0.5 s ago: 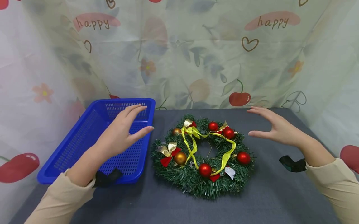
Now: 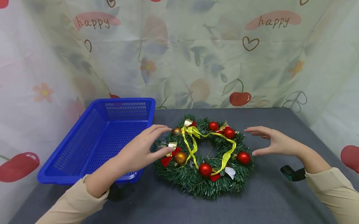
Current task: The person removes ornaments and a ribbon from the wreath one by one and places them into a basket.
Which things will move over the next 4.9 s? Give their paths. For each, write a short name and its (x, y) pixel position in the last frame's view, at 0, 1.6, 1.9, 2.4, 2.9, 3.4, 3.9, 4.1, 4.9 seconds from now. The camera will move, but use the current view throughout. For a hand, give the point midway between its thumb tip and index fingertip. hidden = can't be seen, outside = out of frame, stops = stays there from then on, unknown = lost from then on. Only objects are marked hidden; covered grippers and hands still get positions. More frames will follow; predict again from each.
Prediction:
gold ball ornament: (180, 158) (181, 158) (181, 158) (182, 154) (178, 147) (168, 139) (159, 131) (154, 128) (136, 116)
left hand: (174, 138) (185, 156) (185, 155) (185, 152) (181, 146) (172, 139) (163, 132) (157, 128) (139, 116)

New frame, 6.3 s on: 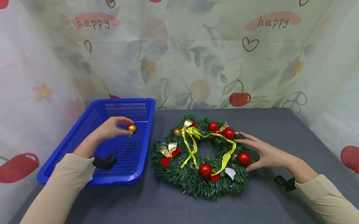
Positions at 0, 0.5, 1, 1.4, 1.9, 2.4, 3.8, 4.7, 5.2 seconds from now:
gold ball ornament: (132, 129) (132, 132) (135, 156) stops
red ball ornament: (205, 170) (205, 170) (205, 170) (205, 170) (205, 170) (205, 170) (203, 168) (198, 160) (188, 148)
left hand: (135, 128) (135, 131) (135, 134) (142, 123) (178, 141) (202, 162) (204, 166) (199, 158) (189, 147)

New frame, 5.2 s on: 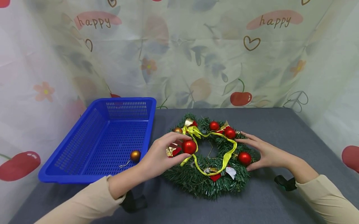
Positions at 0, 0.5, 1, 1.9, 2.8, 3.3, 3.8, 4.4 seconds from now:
red ball ornament: (189, 147) (170, 129) (155, 116) (137, 108) (126, 112) (124, 114) (136, 132) (136, 132)
left hand: (190, 146) (172, 129) (157, 116) (139, 108) (129, 111) (127, 114) (134, 113) (166, 118)

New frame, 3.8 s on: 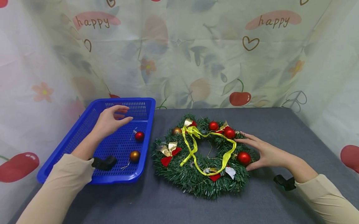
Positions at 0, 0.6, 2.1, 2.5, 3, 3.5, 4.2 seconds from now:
gold ball ornament: (177, 131) (177, 131) (177, 131) (177, 130) (178, 124) (180, 125) (183, 128)
left hand: (133, 113) (165, 118) (181, 129) (181, 129) (181, 122) (183, 123) (185, 126)

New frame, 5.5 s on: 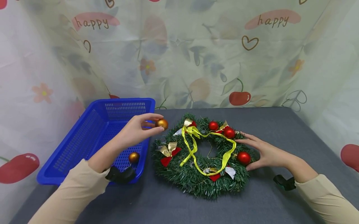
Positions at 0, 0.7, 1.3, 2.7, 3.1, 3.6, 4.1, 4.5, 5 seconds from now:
gold ball ornament: (162, 124) (145, 121) (134, 120) (124, 123) (123, 125) (138, 144) stops
left hand: (164, 123) (147, 119) (137, 117) (128, 121) (128, 122) (135, 119) (168, 129) (198, 148) (225, 161)

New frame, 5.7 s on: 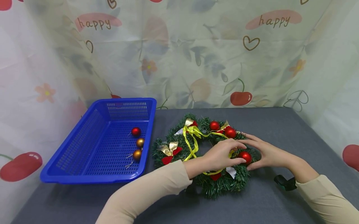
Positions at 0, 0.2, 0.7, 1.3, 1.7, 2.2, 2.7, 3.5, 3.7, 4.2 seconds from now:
red ball ornament: (245, 158) (245, 158) (245, 158) (243, 156) (239, 156) (233, 154) (227, 154) (216, 150) (212, 148) (203, 146)
left hand: (242, 153) (243, 154) (241, 155) (239, 153) (236, 154) (230, 153) (224, 153) (214, 149) (210, 148) (201, 145)

